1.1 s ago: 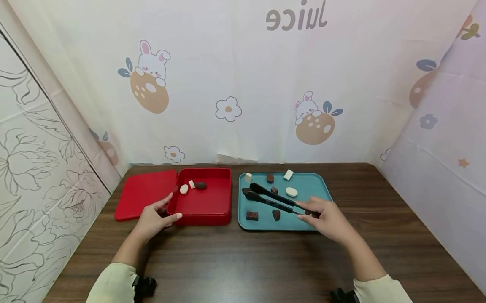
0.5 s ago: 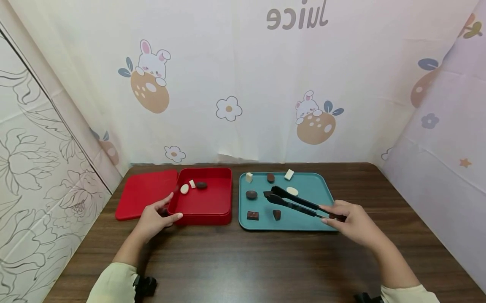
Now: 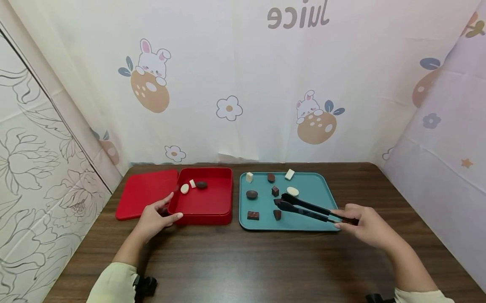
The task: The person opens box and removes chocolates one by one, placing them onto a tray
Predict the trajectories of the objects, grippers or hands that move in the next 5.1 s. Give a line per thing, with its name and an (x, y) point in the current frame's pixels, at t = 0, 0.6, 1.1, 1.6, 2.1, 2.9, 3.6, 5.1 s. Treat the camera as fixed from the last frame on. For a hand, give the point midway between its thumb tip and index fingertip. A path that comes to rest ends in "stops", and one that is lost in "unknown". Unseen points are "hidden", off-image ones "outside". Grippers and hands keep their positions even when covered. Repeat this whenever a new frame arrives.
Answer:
black tongs: (316, 212) (321, 217) (327, 217) (331, 218) (331, 216) (315, 197) (288, 191) (233, 178)
angular dark chocolate: (277, 202) (286, 210) (293, 209) stops
right hand: (342, 221) (348, 225) (356, 227) (360, 228) (359, 226) (338, 210) (312, 200) (256, 181)

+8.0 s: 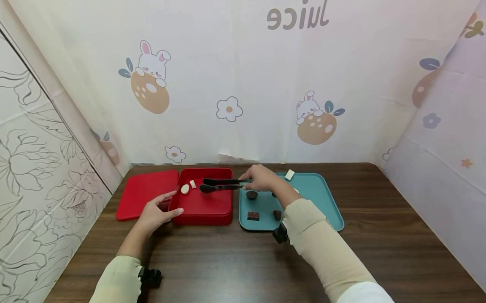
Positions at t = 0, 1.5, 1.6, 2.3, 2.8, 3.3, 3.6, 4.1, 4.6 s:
black tongs: (228, 184) (263, 193) (265, 193) (299, 191) (310, 191) (320, 191) (327, 194) (332, 196) (333, 199)
oval dark chocolate: (205, 185) (229, 184) (232, 184) (267, 175) (281, 170) (294, 170) (301, 173) (311, 178) (312, 183)
right hand: (248, 186) (285, 198) (288, 199) (320, 202) (331, 202) (342, 203) (348, 206) (355, 211) (354, 213)

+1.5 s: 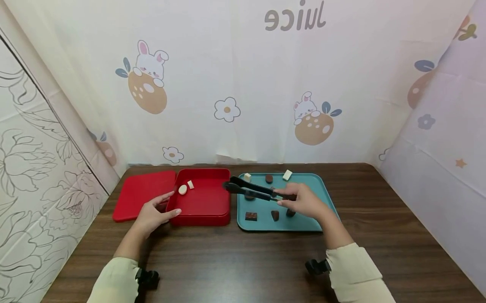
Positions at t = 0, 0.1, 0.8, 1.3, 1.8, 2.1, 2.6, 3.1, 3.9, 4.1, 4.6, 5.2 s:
black tongs: (260, 193) (263, 193) (296, 191) (308, 191) (318, 191) (324, 194) (330, 196) (330, 199) (333, 198) (333, 194) (315, 189) (258, 194)
oval dark chocolate: (227, 184) (230, 184) (265, 175) (278, 171) (292, 170) (299, 174) (308, 178) (309, 183) stops
right hand: (283, 198) (286, 199) (318, 202) (328, 202) (339, 203) (345, 206) (352, 210) (351, 213) (355, 212) (355, 208) (334, 203) (279, 199)

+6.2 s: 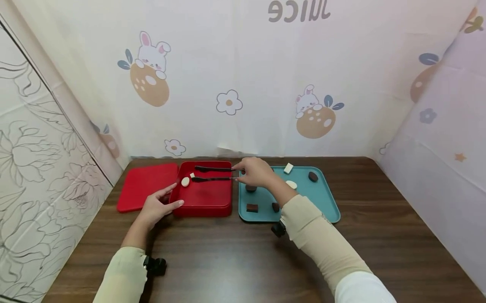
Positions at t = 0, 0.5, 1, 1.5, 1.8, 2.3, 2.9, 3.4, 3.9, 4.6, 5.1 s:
black tongs: (219, 174) (214, 172) (212, 172) (211, 173) (213, 171) (222, 173) (236, 174) (252, 180) (266, 183) (287, 189) (298, 190)
small rectangular white chocolate: (192, 175) (192, 175) (192, 175) (192, 174) (192, 172) (199, 172) (209, 169) (222, 172) (236, 174) (256, 178) (266, 178)
right hand: (240, 175) (233, 172) (230, 171) (231, 172) (233, 171) (243, 175) (258, 179) (275, 185) (289, 190) (311, 198) (321, 200)

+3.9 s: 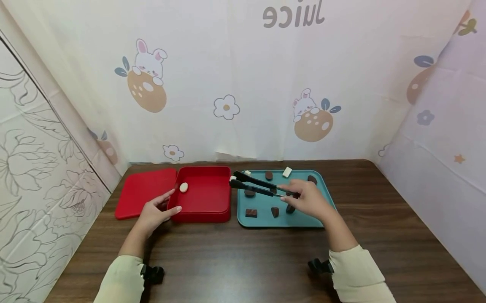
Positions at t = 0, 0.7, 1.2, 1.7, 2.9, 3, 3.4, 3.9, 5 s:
black tongs: (264, 187) (285, 193) (296, 194) (309, 199) (343, 201) (343, 201) (344, 204) (349, 203) (307, 197)
small rectangular white chocolate: (233, 178) (253, 182) (263, 183) (277, 185) (314, 185) (315, 185) (316, 189) stops
right hand: (287, 194) (309, 202) (319, 204) (334, 208) (369, 213) (369, 214) (369, 217) (373, 214) (330, 209)

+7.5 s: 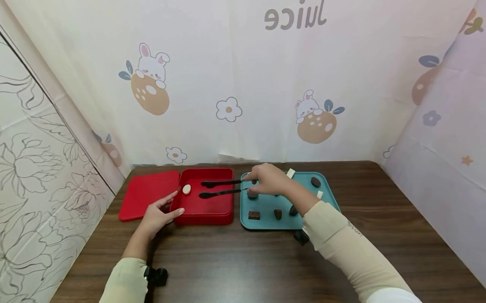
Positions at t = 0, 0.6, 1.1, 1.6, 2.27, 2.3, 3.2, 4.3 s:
black tongs: (230, 187) (219, 185) (207, 184) (206, 183) (206, 184) (206, 184) (219, 182) (245, 189)
oval white chocolate: (186, 189) (186, 189) (186, 189) (186, 186) (186, 186) (186, 186) (195, 182) (212, 183)
right hand: (253, 186) (239, 183) (228, 183) (224, 182) (225, 183) (225, 183) (239, 183) (266, 192)

